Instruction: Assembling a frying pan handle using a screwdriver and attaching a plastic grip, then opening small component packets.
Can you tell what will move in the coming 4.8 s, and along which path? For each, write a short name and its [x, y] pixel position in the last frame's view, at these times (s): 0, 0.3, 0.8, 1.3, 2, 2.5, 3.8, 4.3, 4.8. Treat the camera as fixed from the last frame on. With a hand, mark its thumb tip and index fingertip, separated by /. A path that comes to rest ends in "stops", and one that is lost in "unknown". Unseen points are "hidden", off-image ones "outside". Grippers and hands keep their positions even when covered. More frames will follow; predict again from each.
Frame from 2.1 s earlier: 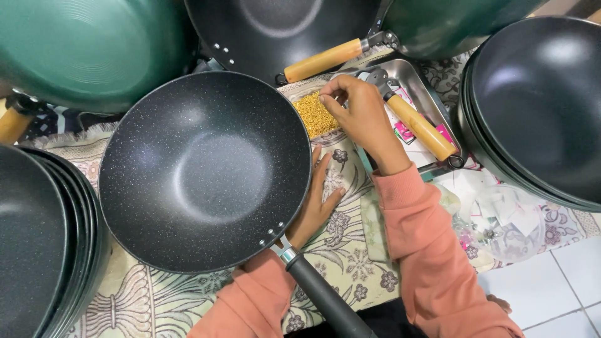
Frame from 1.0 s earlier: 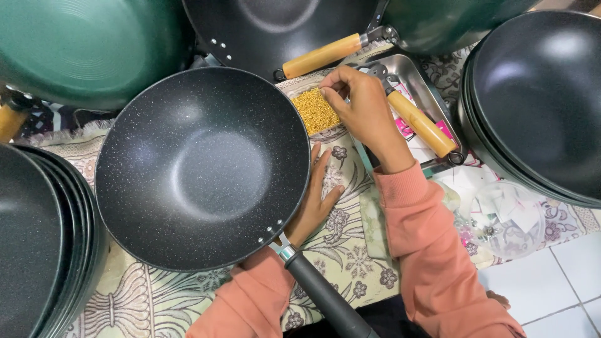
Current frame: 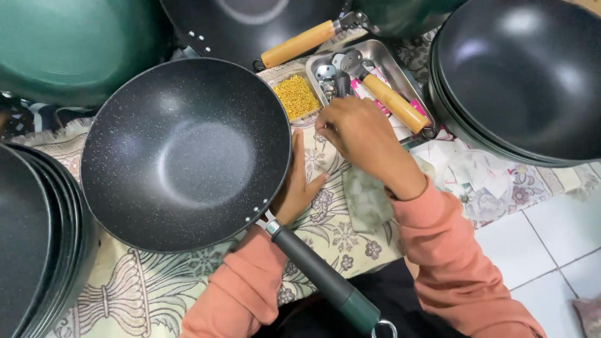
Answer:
pale green stained rag: [370, 199] [370, 199] [370, 199] [386, 181] [364, 180] [371, 189] [373, 209] [390, 203] [383, 210]
left hand: [326, 173]/[303, 133] [322, 180]/[312, 142] [337, 192]/[339, 174] [338, 191]/[337, 186] [329, 180]/[325, 182] [326, 179]/[323, 179] [364, 234]/[367, 230] [370, 234]/[381, 216] [368, 239]/[380, 201]
right hand: [323, 133]/[326, 129] [352, 187]/[351, 179] [355, 205]/[355, 187] [360, 196]/[377, 166] [353, 199]/[350, 179] [362, 205]/[355, 190] [394, 184]/[397, 162] [413, 187]/[412, 180] [424, 198]/[432, 196]

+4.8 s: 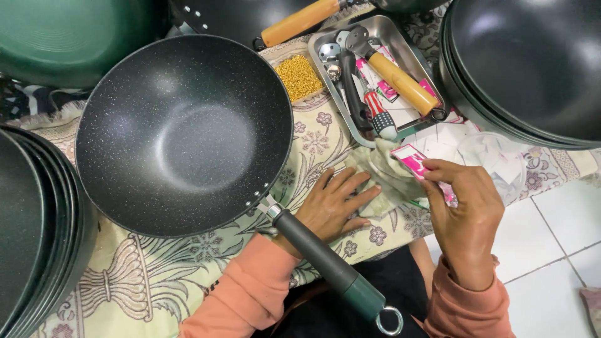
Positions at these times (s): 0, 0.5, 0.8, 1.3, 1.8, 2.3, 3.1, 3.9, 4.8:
small pink and white packet: [413, 162] [383, 172] [381, 163] [375, 168] [357, 187] [334, 167] [324, 168] [322, 167] [313, 177]
small pink and white packet: hidden hidden hidden hidden hidden [349, 169] [339, 166] [337, 145] [337, 145]
left hand: [366, 225]/[378, 186] [368, 219]/[374, 178] [367, 213]/[371, 176] [365, 212]/[368, 181] [357, 192]/[349, 172] [329, 169]/[323, 152] [314, 169]/[314, 159] [308, 165]/[314, 152] [307, 171]/[323, 163]
right hand: [421, 181]/[429, 179] [381, 186]/[393, 165] [376, 170]/[385, 146] [383, 171]/[385, 161] [365, 189]/[363, 183] [362, 188]/[359, 162] [343, 174]/[341, 152] [328, 170]/[323, 165] [319, 188]/[327, 186]

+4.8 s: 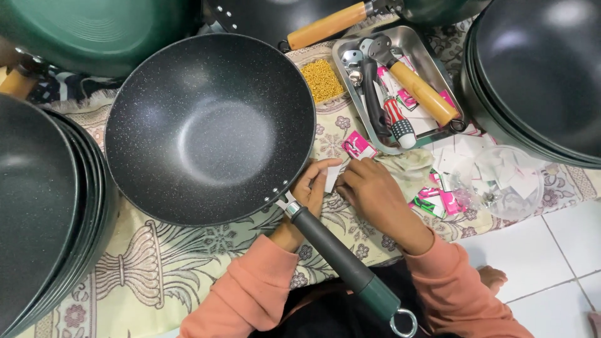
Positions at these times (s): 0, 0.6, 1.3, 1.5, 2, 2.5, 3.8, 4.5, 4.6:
left hand: [326, 170]/[343, 162] [346, 178]/[348, 167] [343, 174]/[343, 173] [341, 175]/[342, 174] [342, 174]/[341, 174] [348, 181]/[350, 175] [350, 184]/[351, 179] [348, 180]/[347, 177] [348, 179]/[348, 176]
right hand: [336, 188]/[344, 186] [357, 174]/[355, 174] [364, 169]/[358, 162] [366, 165]/[365, 161] [386, 157]/[388, 156] [399, 169]/[402, 169] [350, 185]/[357, 178] [357, 179]/[355, 171] [355, 179]/[352, 172]

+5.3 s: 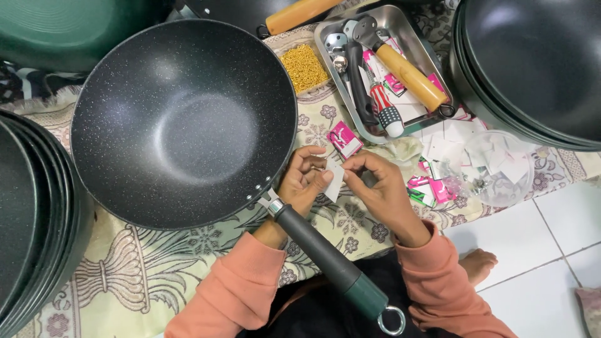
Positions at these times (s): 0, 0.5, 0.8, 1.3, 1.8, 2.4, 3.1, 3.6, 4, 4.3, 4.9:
small pink and white packet: [332, 179] [335, 177] [334, 175] [334, 175] [337, 173] [336, 171] [334, 179] [329, 180] [328, 182] [332, 183] [329, 203]
left hand: [330, 171]/[321, 149] [335, 178]/[336, 166] [336, 177]/[333, 163] [338, 176]/[333, 159] [341, 183]/[336, 160] [339, 178]/[339, 160] [330, 174]/[329, 166] [318, 165]/[322, 162] [306, 160]/[308, 156] [301, 159]/[301, 152] [297, 193]/[298, 182]
right hand: [342, 174]/[342, 172] [341, 169]/[343, 165] [344, 165]/[344, 161] [342, 163]/[343, 160] [341, 161]/[345, 161] [343, 161]/[347, 161] [336, 172]/[336, 171] [333, 175]/[334, 150] [336, 178]/[333, 172] [341, 176]/[334, 169] [327, 222]/[328, 197]

